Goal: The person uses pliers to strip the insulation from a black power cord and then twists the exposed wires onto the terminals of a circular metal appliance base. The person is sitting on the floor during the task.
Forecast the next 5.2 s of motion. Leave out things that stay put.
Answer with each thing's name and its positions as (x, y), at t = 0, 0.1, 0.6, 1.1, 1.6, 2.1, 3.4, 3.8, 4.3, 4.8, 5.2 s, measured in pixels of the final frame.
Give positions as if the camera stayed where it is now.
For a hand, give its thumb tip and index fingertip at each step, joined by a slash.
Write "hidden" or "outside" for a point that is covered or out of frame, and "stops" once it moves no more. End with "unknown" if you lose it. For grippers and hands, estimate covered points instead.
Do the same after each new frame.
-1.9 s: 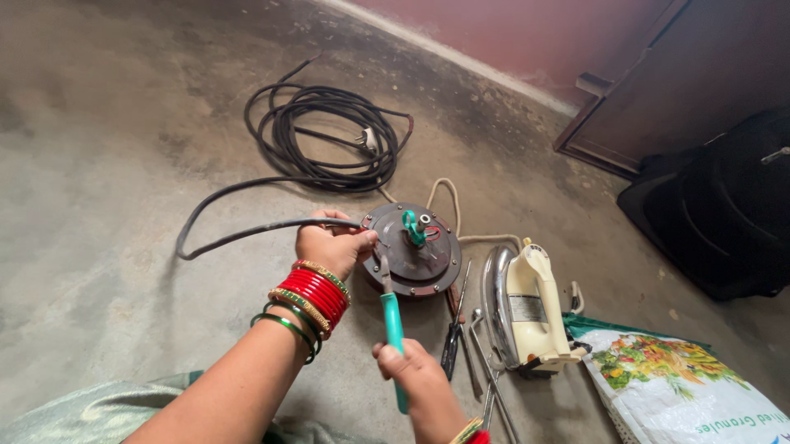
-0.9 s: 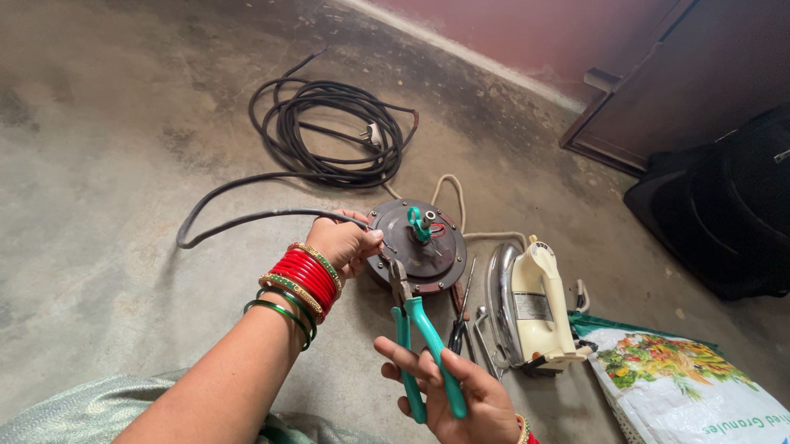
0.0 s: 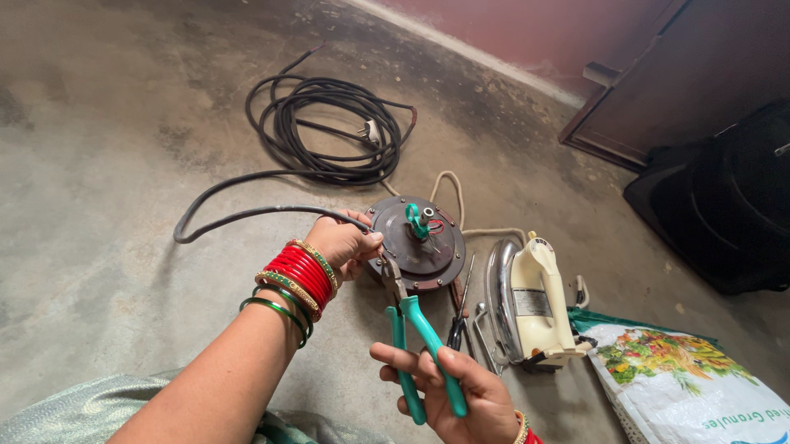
green-handled pliers: (407, 305) (408, 305) (403, 305) (392, 308) (417, 303) (439, 293) (444, 285) (436, 289) (459, 291) (456, 289) (453, 286)
black power cord: (305, 173) (304, 173) (305, 174) (304, 175) (306, 173) (306, 172) (326, 176) stops
left hand: (381, 235)/(368, 221) (380, 236)/(367, 221) (377, 236)/(363, 221) (369, 232)/(356, 222) (383, 230)/(383, 242) (399, 219)/(388, 222) (403, 247)/(398, 242) (401, 256)/(396, 253) (399, 255)/(398, 254) (403, 257)/(405, 258) (403, 258)/(403, 259)
right hand: (448, 347)/(438, 378) (449, 346)/(441, 379) (447, 348)/(430, 374) (387, 361)/(395, 374) (438, 334)/(432, 360) (450, 329)/(441, 355) (470, 311)/(463, 335) (470, 313)/(464, 340) (494, 317)/(486, 345) (492, 316)/(484, 345) (488, 314)/(479, 341)

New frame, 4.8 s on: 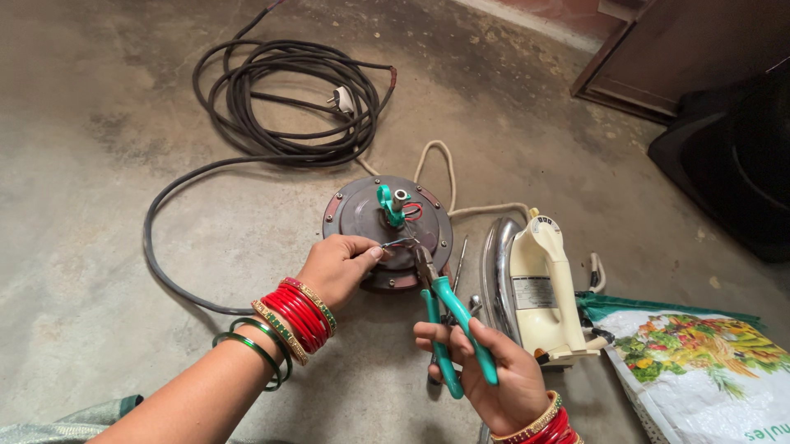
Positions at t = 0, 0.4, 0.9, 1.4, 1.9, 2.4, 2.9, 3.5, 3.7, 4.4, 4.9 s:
green-handled pliers: (438, 289) (434, 286) (433, 284) (421, 297) (437, 282) (442, 283) (446, 280) (444, 280) (445, 279) (443, 277) (454, 275)
left hand: (378, 251)/(382, 251) (378, 252)/(381, 252) (379, 250)/(383, 254) (382, 254)/(385, 253) (383, 251)/(387, 252) (385, 251)/(391, 259) (387, 248)/(397, 260) (386, 242)/(397, 257) (386, 240)/(397, 254) stops
right hand: (482, 319)/(471, 355) (477, 317)/(464, 352) (475, 316)/(462, 349) (434, 347)/(419, 347) (481, 310)/(466, 340) (488, 315)/(474, 342) (492, 313)/(477, 339) (470, 312)/(461, 342) (480, 310)/(469, 340) (470, 312)/(455, 328) (473, 333)/(499, 343)

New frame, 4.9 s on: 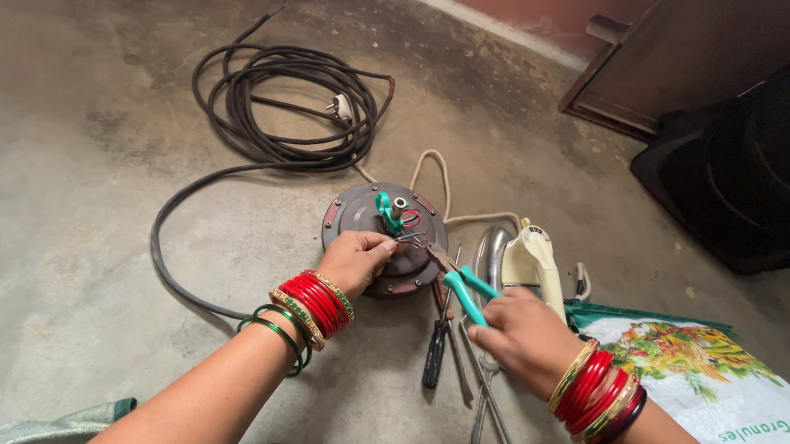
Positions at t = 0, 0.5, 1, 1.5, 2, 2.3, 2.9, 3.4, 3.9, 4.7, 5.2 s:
green-handled pliers: (457, 277) (447, 291) (444, 295) (440, 290) (421, 287) (421, 287) (416, 283) (411, 292) (409, 280) (409, 287) (410, 287)
left hand: (392, 245)/(401, 254) (390, 247)/(394, 258) (383, 244)/(387, 248) (379, 244)/(378, 245) (365, 244)/(365, 244) (363, 244)/(365, 247) (359, 241)/(361, 250) stops
right hand: (476, 334)/(501, 344) (496, 314)/(486, 345) (475, 329)/(464, 351) (469, 324)/(458, 344) (453, 313)/(439, 337) (455, 314)/(447, 340) (462, 308)/(452, 337) (458, 331)/(445, 348) (452, 309)/(441, 329) (422, 314)/(422, 343) (414, 327)/(413, 357)

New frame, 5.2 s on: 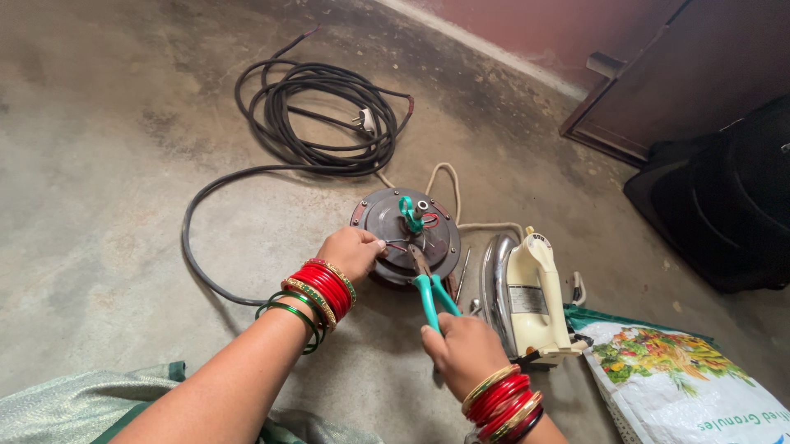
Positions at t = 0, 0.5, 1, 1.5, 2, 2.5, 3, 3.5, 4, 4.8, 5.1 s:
green-handled pliers: (427, 282) (424, 283) (445, 305) (440, 282) (450, 284) (497, 263) (516, 267) (486, 284) (479, 296) (475, 296) (471, 291)
black power cord: (301, 168) (300, 166) (299, 166) (304, 167) (312, 167) (335, 174) (338, 176) (339, 169) stops
left hand: (381, 244)/(382, 253) (383, 245)/(382, 252) (380, 248)/(388, 240) (388, 242)/(391, 237) (398, 238)/(400, 230) (452, 301)/(457, 253) (434, 248)/(435, 251) (395, 200)/(396, 201) (391, 201)/(394, 208) (392, 203)/(392, 213) (387, 207)/(391, 213)
right hand: (430, 319)/(428, 346) (463, 297)/(451, 325) (455, 338)/(438, 348) (451, 315)/(434, 318) (489, 312)/(476, 341) (473, 311)/(488, 322) (519, 294)/(495, 297) (532, 322)/(512, 346) (526, 335)/(485, 345) (519, 337)/(477, 337) (525, 329)/(498, 343)

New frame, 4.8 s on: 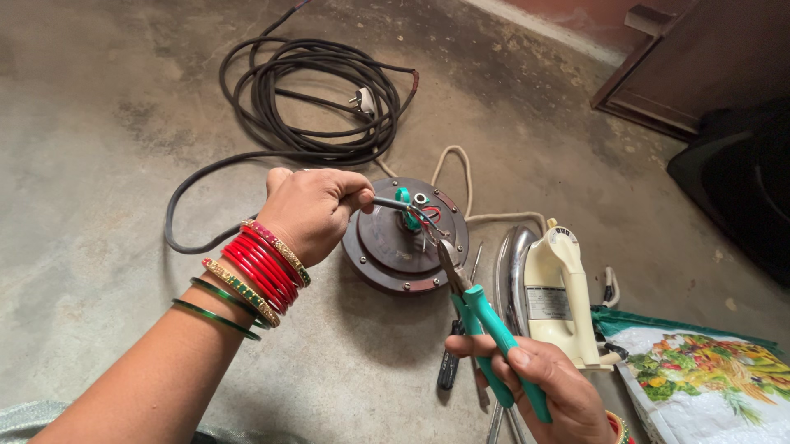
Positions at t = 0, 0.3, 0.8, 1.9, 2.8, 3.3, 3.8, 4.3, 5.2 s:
green-handled pliers: (473, 300) (468, 294) (448, 293) (484, 294) (458, 263) (476, 262) (480, 276) (480, 294) (469, 316)
left hand: (366, 193)/(370, 205) (362, 198)/(369, 205) (349, 195)/(355, 204) (342, 191)/(346, 185) (350, 195)/(355, 192) (358, 203)/(365, 195) (352, 201)/(361, 197) stops
right hand: (525, 351)/(477, 347) (533, 340)/(500, 356) (464, 367)/(470, 358) (531, 340)/(500, 358) (470, 320)/(448, 324) (482, 300)/(460, 285) (504, 303)/(486, 330) (523, 323)/(508, 357) (520, 346)/(502, 378)

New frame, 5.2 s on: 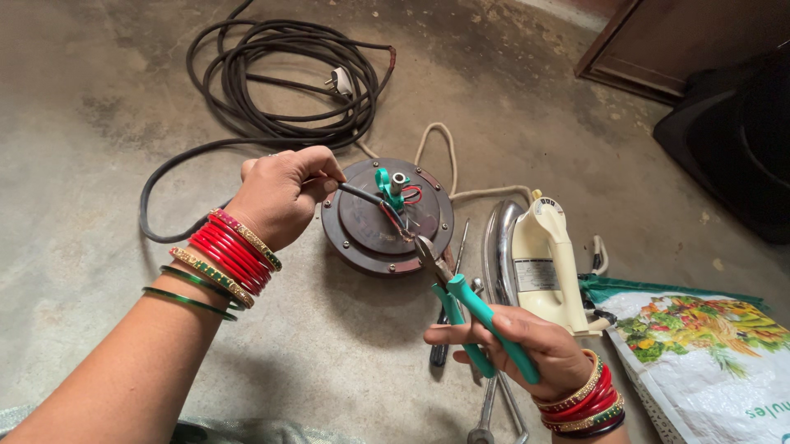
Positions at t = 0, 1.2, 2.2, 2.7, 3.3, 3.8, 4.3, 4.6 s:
green-handled pliers: (454, 289) (444, 294) (436, 264) (431, 268) (434, 290) (435, 244) (424, 232) (425, 239)
black power cord: (269, 142) (270, 142) (267, 140) (268, 140) (255, 146) (226, 154) (213, 150) (214, 146)
left hand: (329, 181)/(336, 181) (326, 180)/(331, 182) (314, 170)/(314, 172) (318, 174)/(318, 177) (316, 164)/(314, 160) (327, 181)/(321, 172) (340, 190)/(330, 180) (335, 187)/(327, 180)
right hand: (505, 313)/(488, 346) (466, 327)/(458, 351) (450, 308)/(454, 331) (435, 324)/(440, 328) (438, 320)/(422, 327) (466, 259)/(441, 293) (454, 254)/(433, 278) (457, 259)/(438, 293)

